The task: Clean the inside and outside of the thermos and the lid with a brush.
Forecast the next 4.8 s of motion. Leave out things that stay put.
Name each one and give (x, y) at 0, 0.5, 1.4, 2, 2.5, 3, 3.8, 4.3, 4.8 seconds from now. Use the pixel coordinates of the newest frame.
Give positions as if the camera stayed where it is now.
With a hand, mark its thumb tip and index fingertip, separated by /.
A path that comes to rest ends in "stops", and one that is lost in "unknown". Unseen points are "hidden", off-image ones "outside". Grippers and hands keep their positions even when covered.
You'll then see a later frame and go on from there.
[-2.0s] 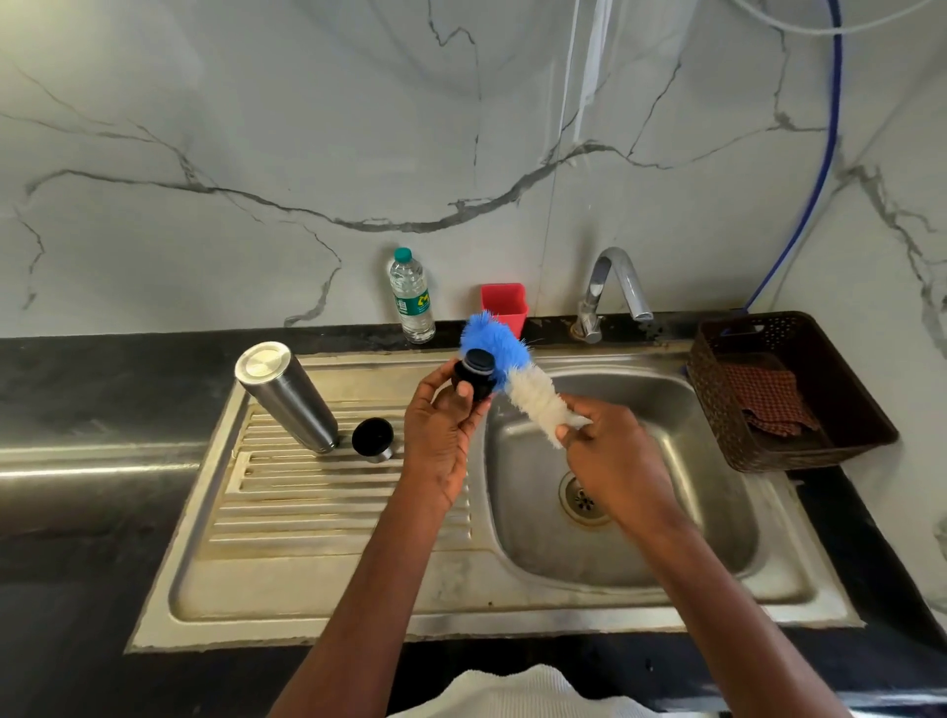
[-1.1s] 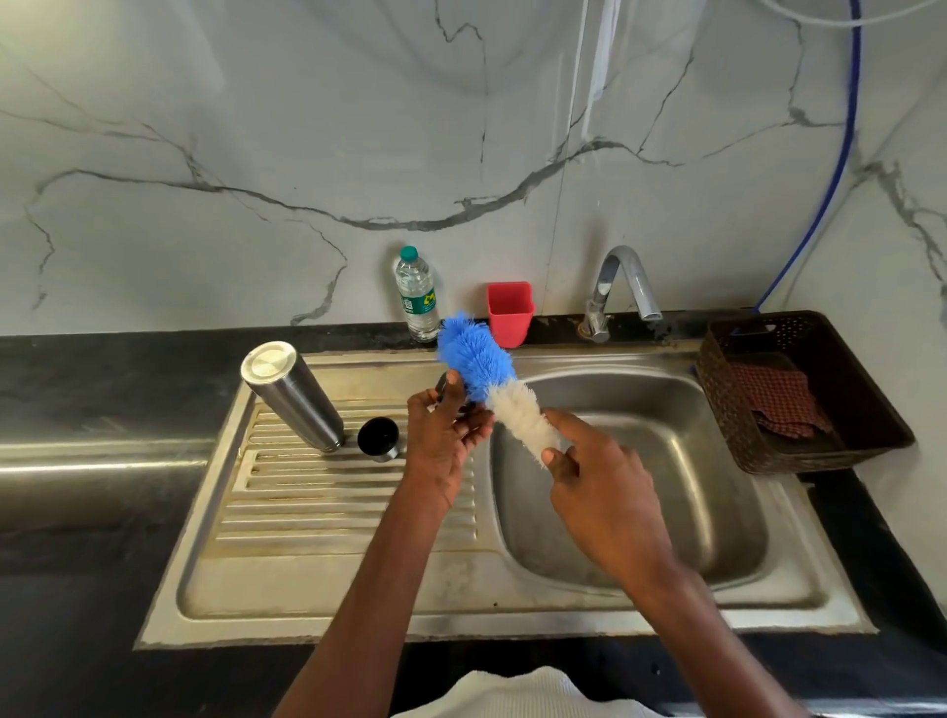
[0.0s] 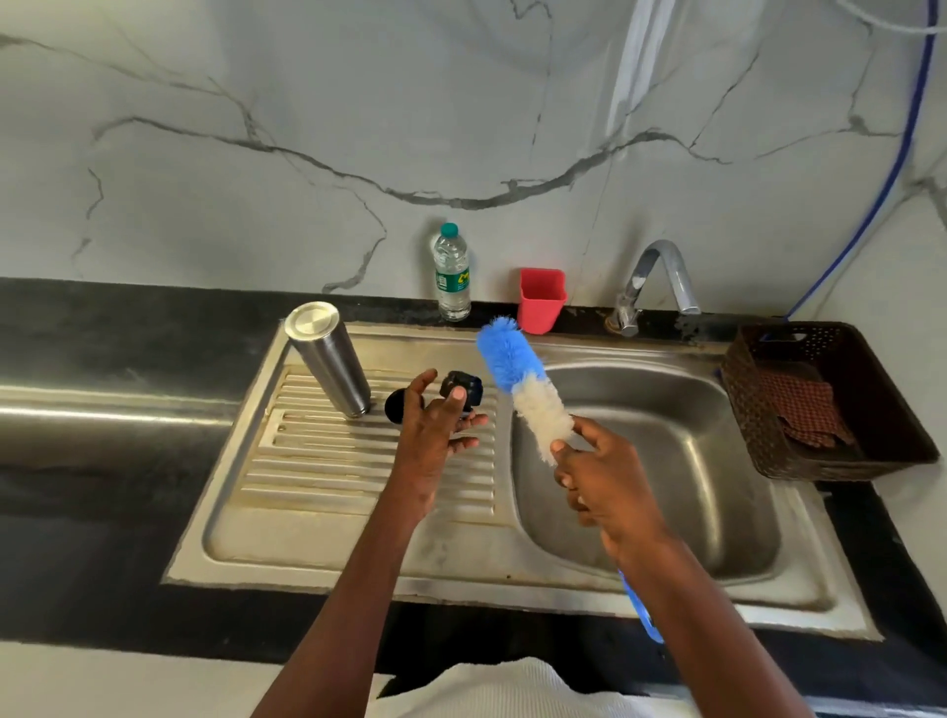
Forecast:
blue and white bottle brush: (545, 419) (513, 446) (567, 442) (640, 330) (601, 292) (580, 274) (562, 231) (558, 238) (561, 245)
black thermos stopper: (462, 389) (442, 431) (470, 415) hidden hidden hidden (474, 415) stops
left hand: (466, 391)/(450, 380) (461, 441)/(426, 419) (479, 430)/(457, 411) (515, 374)/(498, 336) (572, 342)/(561, 310) (564, 333)/(553, 307) (485, 376)/(490, 356) (486, 372)/(492, 357) (482, 337)/(480, 318)
right hand: (559, 446)/(562, 412) (525, 473)/(530, 440) (600, 464)/(596, 448) (683, 332)/(667, 291) (645, 265)/(618, 242) (565, 265)/(574, 245) (552, 231)/(561, 219) (542, 244)/(563, 227) (540, 254)/(572, 227)

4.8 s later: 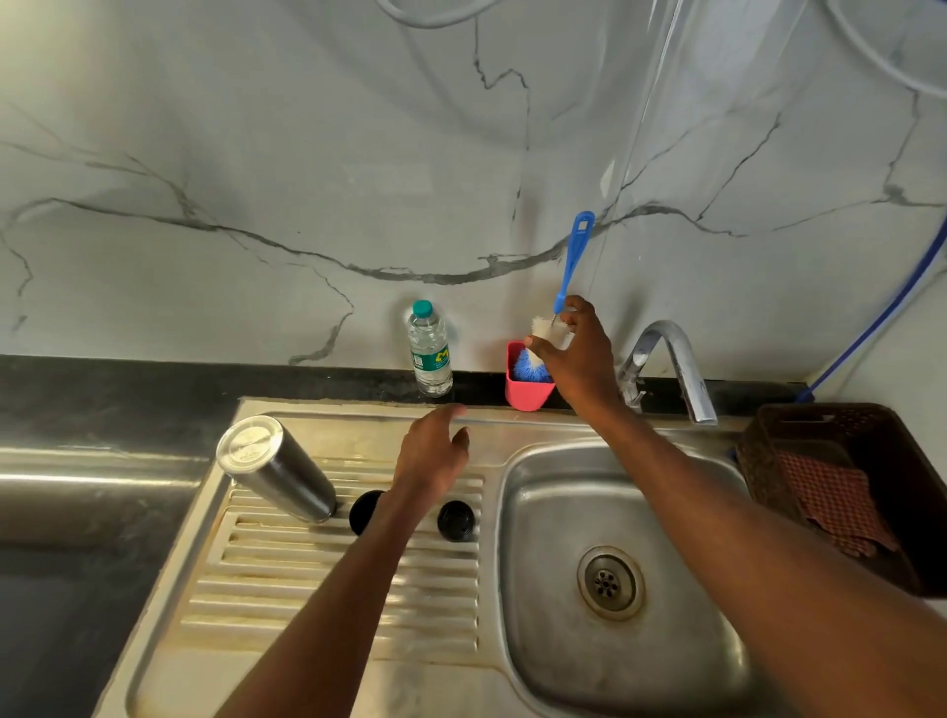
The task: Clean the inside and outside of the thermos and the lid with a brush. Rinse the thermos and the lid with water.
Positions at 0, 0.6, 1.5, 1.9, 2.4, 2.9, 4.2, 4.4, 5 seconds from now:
steel thermos body: (277, 469) (277, 469) (408, 456) (550, 510) (644, 530) (650, 504) (632, 499) (636, 503) (651, 503)
left hand: (463, 429)/(461, 404) (305, 566)/(305, 545) (269, 542)/(288, 554) (509, 510)/(500, 496) (693, 525)/(649, 484) (651, 425)/(633, 398) (629, 397)/(633, 414) (627, 407)/(612, 388) (505, 599)/(506, 567)
right hand: (527, 338)/(563, 305) (368, 528)/(373, 500) (405, 461)/(451, 440) (596, 518)/(578, 519) (626, 562)/(649, 502) (638, 518)/(663, 484) (620, 512)/(643, 473) (625, 517)/(646, 479) (640, 529)/(654, 479)

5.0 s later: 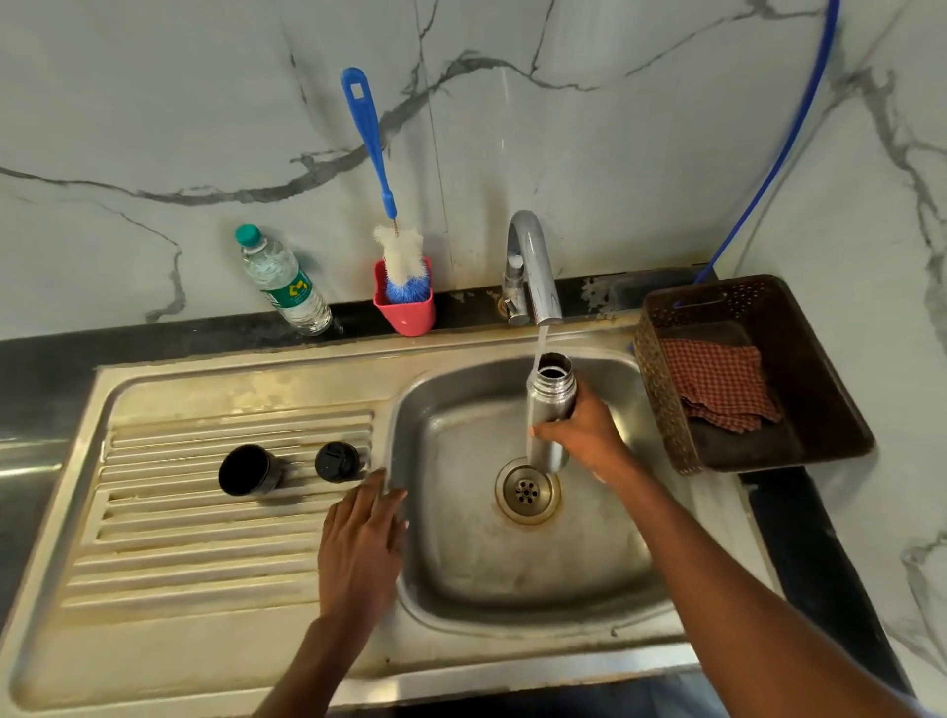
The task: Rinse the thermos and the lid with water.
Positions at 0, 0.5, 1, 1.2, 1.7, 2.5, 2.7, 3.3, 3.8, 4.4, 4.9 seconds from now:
steel thermos body: (549, 412) (531, 408) (515, 404) (529, 416) (526, 373) (531, 383) (535, 380) (541, 388) (523, 394) (516, 387) (544, 377)
left hand: (400, 529)/(399, 498) (397, 519)/(393, 503) (401, 517)/(394, 505) (400, 517)/(394, 507) (422, 478)/(418, 462) (560, 391)/(527, 340) (474, 390)/(456, 368) (385, 424)/(390, 386) stops
right hand: (530, 440)/(544, 388) (516, 437)/(524, 379) (516, 383)/(523, 387) (545, 376)/(534, 400) (540, 377)/(505, 380) (503, 393)/(541, 357) (504, 380)/(546, 354) (517, 396)/(563, 356) (527, 385)/(551, 368) (493, 411)/(529, 357) (574, 350)/(560, 375)

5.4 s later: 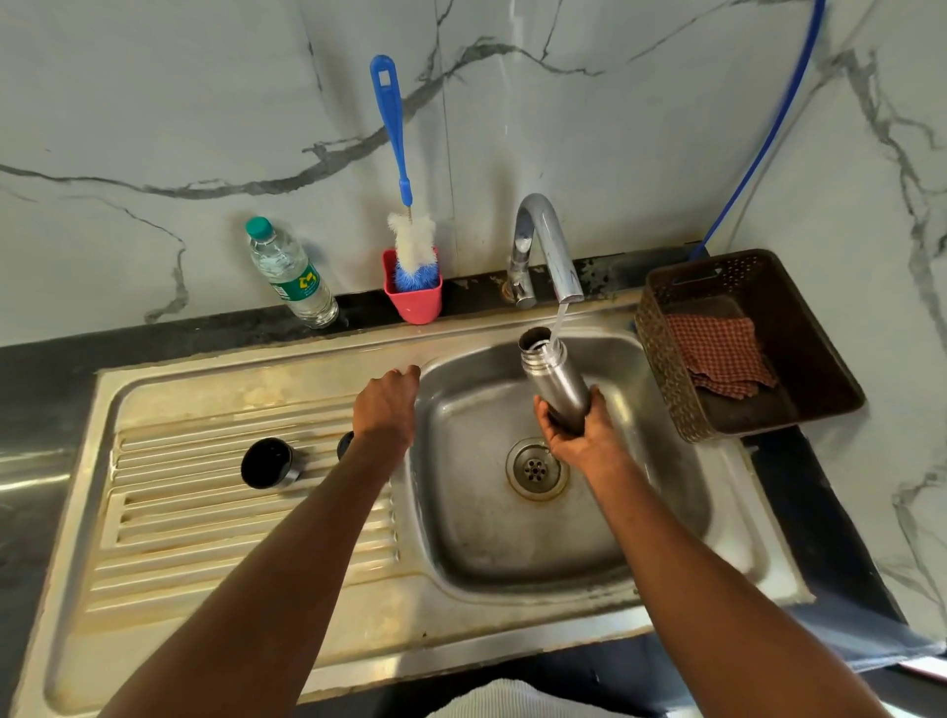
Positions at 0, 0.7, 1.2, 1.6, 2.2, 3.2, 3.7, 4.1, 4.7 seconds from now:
steel thermos body: (556, 379) (593, 394) (565, 371) (542, 387) (549, 372) (611, 353) (531, 410) (515, 410) (190, 468)
left hand: (398, 409)/(408, 379) (395, 403)/(407, 377) (398, 404)/(408, 376) (395, 408)/(406, 383) (399, 424)/(405, 388) (489, 357)/(501, 290) (402, 457)/(422, 419) (327, 502)/(346, 486) (155, 573)/(149, 535)
right hand: (586, 378)/(545, 398) (624, 393)/(586, 408) (593, 373)/(552, 387) (581, 375)/(553, 392) (516, 377)/(554, 323) (567, 377)/(651, 329) (483, 438)/(567, 371) (459, 450)/(547, 394) (99, 538)/(183, 430)

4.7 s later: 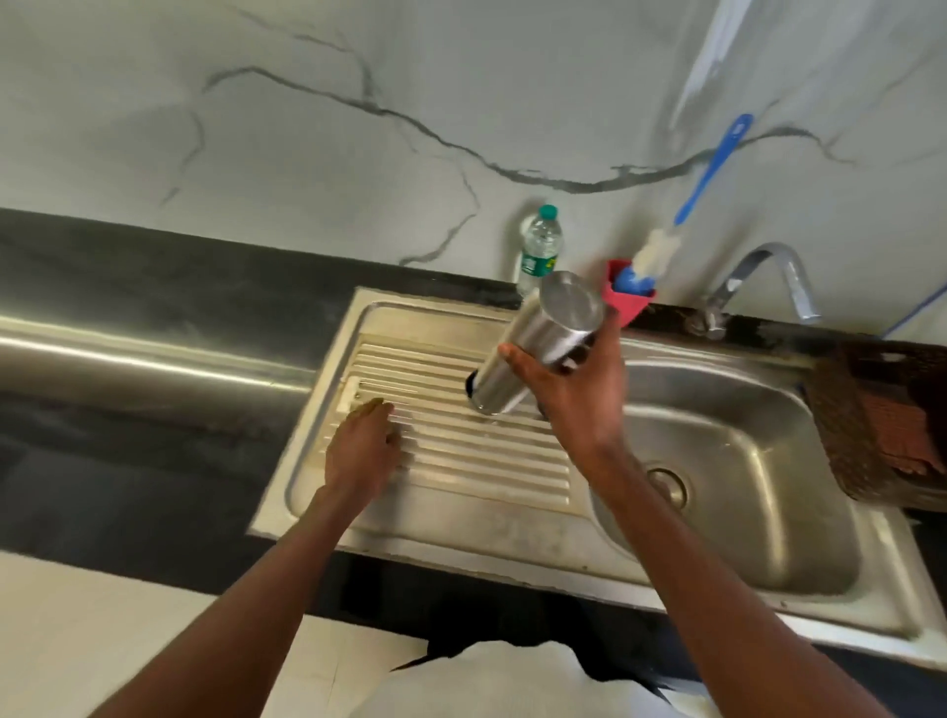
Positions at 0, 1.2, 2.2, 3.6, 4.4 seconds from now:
steel thermos body: (536, 340) (413, 342) stops
steel cup lid with black interior: (472, 385) (472, 385) (480, 390) (483, 382) (754, 385)
left hand: (393, 436)/(392, 408) (395, 437)/(383, 418) (432, 400)/(360, 367) (430, 385)/(374, 358) (716, 351)/(714, 350)
right hand: (504, 354)/(572, 305) (377, 362)/(429, 301) (470, 423)/(472, 368) (468, 394)/(477, 359) (753, 382)/(759, 383)

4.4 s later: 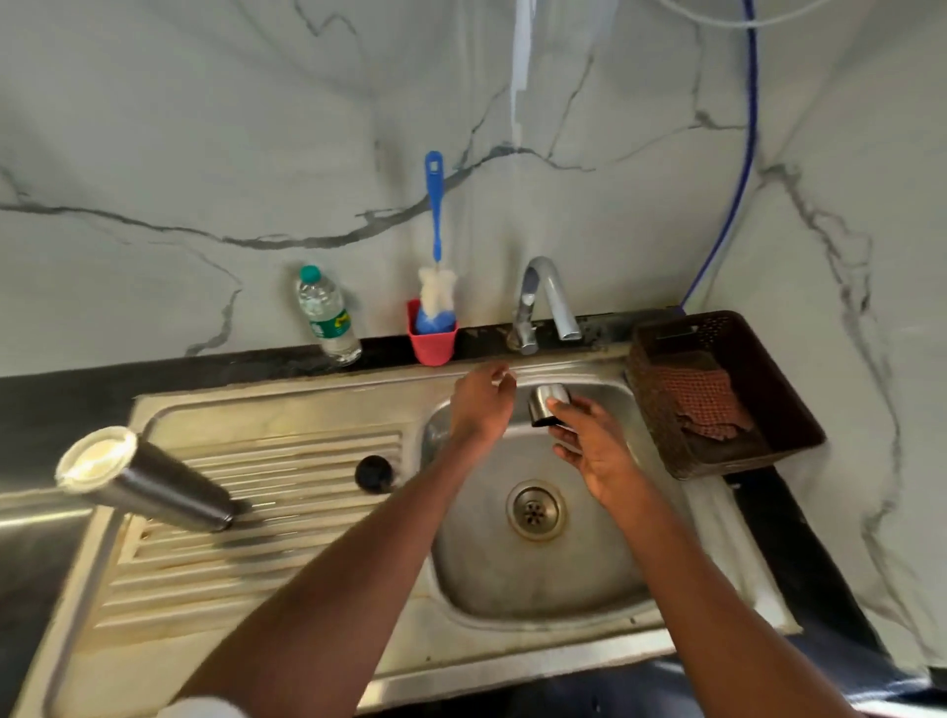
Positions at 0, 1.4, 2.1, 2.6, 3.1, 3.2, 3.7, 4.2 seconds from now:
steel cup lid with black interior: (549, 404) (537, 393) (533, 392) (534, 397) (531, 393) (519, 403) (546, 383) (529, 395)
left hand: (508, 377)/(512, 374) (528, 345)/(517, 332) (461, 361)/(464, 353) (467, 488)/(477, 473) (458, 521)/(459, 506) (458, 518)/(456, 506) (456, 512)/(453, 498) (456, 514)/(451, 511)
right hand: (545, 404)/(558, 399) (526, 405)/(538, 369) (545, 377)/(516, 396) (545, 380)/(520, 399) (530, 385)/(535, 372) (521, 384)/(521, 376) (538, 381)/(546, 360) (536, 373)/(513, 390)

